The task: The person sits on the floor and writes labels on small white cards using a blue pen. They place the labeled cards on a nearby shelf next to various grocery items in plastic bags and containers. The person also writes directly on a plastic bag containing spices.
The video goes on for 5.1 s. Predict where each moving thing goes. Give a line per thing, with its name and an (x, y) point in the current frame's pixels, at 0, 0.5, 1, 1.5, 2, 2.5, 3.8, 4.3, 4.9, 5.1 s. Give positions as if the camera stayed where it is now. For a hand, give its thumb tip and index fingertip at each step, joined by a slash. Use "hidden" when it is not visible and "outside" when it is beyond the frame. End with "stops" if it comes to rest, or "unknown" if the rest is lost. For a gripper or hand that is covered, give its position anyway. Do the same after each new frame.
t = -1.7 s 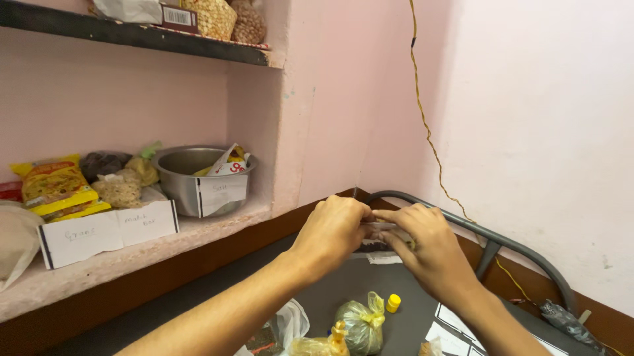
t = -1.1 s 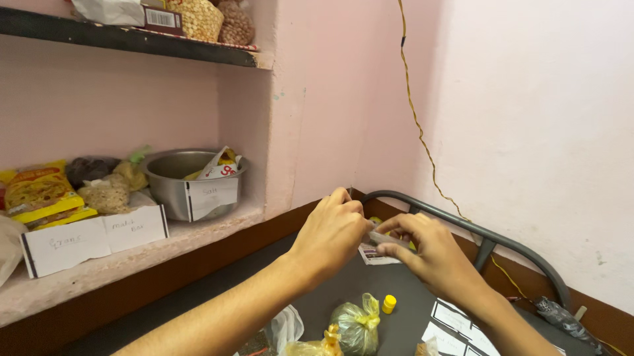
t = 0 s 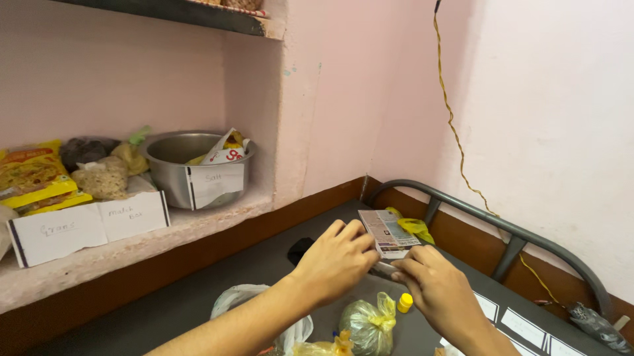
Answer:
small clear packet of dark spice: (384, 268) (376, 268) (377, 273) (337, 273) (282, 321) hidden (269, 324) (269, 324) hidden hidden
white plastic bag with barcode sticker: (260, 316) (260, 316) (260, 316) (260, 316) (241, 327) (253, 327) (256, 321) (261, 313) (234, 289) (236, 291)
left hand: (364, 265)/(365, 259) (357, 261)/(356, 259) (363, 278)/(363, 255) (321, 273)/(321, 259) (260, 315)/(260, 308) (263, 339)/(271, 318) (246, 308)/(232, 278) (226, 296)/(223, 287) (212, 242)/(217, 234) (217, 241)/(223, 231)
right hand: (395, 275)/(395, 263) (393, 276)/(389, 261) (390, 278)/(395, 276) (363, 280)/(358, 274) (300, 324)/(302, 321) (272, 333)/(274, 326) (300, 323)/(321, 297) (301, 292)/(312, 290) (307, 223)/(304, 223) (301, 219)/(301, 216)

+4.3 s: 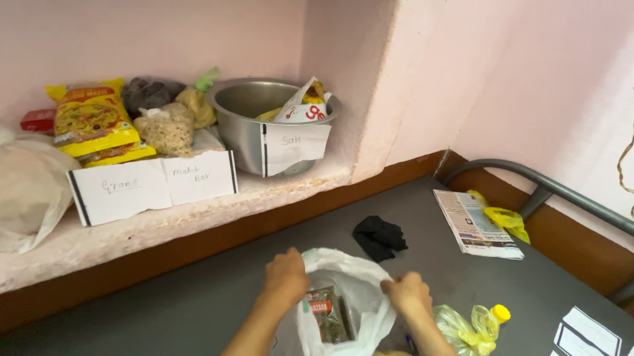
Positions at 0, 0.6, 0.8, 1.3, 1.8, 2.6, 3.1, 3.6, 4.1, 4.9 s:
white plastic bag with barcode sticker: (342, 307) (338, 296) (342, 300) (321, 287) (323, 291) (331, 315) (331, 316) (330, 306) (345, 301) (392, 337)
knotted yellow bag of tan spice: outside outside outside outside outside outside outside (409, 312) (401, 293) (421, 301)
left hand: (300, 277)/(295, 265) (302, 223)/(307, 212) (307, 221)/(311, 208) (294, 353)/(312, 318) (331, 355)/(345, 321) (332, 338)/(338, 312) (331, 333)/(333, 313) (329, 336)/(332, 324) (347, 324)/(349, 315) outside/(363, 343)
right hand: (383, 285)/(394, 284) (420, 214)/(416, 213) (420, 209)/(419, 205) (333, 330)/(376, 255) (349, 261)/(342, 259) (448, 340)/(454, 296) outside/(430, 332) (435, 295)/(451, 309) (407, 278)/(446, 274) (395, 343)/(395, 351)

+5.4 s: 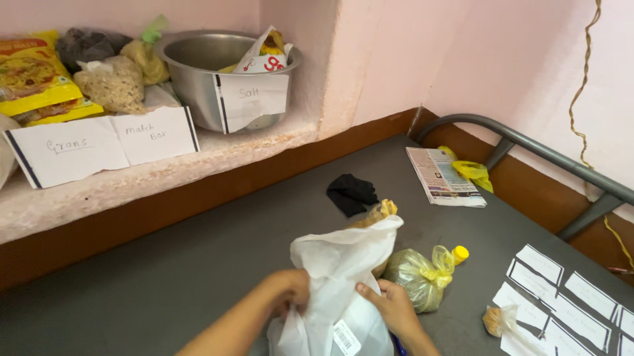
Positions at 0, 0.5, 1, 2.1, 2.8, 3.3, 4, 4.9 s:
white plastic bag with barcode sticker: (337, 297) (330, 297) (332, 301) (327, 307) (333, 298) (333, 298) (333, 298) (326, 293)
blue ballpoint pen: (399, 346) (399, 346) (399, 346) (399, 346) (391, 314) (419, 321) (418, 316) (349, 355)
left hand: (319, 311)/(310, 301) (321, 233)/(328, 210) (328, 309)/(334, 312) (319, 337)/(328, 309) (354, 295)/(349, 288) (386, 311)/(393, 287) (404, 290)/(389, 280) (331, 323)/(333, 310)
right hand: (360, 287)/(359, 294) (382, 283)/(383, 266) (361, 334)/(365, 317) (350, 354)/(360, 315) (394, 328)/(403, 328) (396, 290)/(393, 297) (404, 274)/(396, 285) (339, 346)/(352, 320)

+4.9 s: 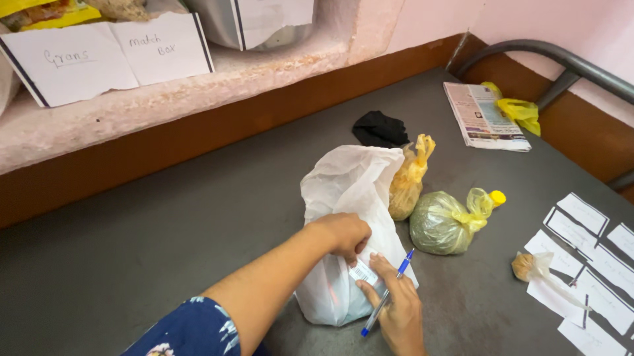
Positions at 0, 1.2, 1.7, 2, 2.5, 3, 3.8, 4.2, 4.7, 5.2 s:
blue ballpoint pen: (388, 292) (418, 303) (434, 300) (431, 311) (419, 317) (415, 314) (423, 309) (422, 310) (418, 312) (425, 308)
left hand: (351, 263)/(354, 251) (353, 272)/(369, 262) (344, 274)/(376, 271) (342, 276)/(375, 273) (357, 270)/(376, 276) (348, 278)/(375, 271) stops
right hand: (359, 285)/(374, 261) (389, 275)/(382, 265) (438, 269)/(393, 269) (387, 278)/(389, 271) (385, 282)/(387, 272) (376, 292)/(382, 286) (376, 289)/(382, 285) (376, 291)/(381, 285) (376, 290)/(381, 283) (378, 293)/(383, 288)

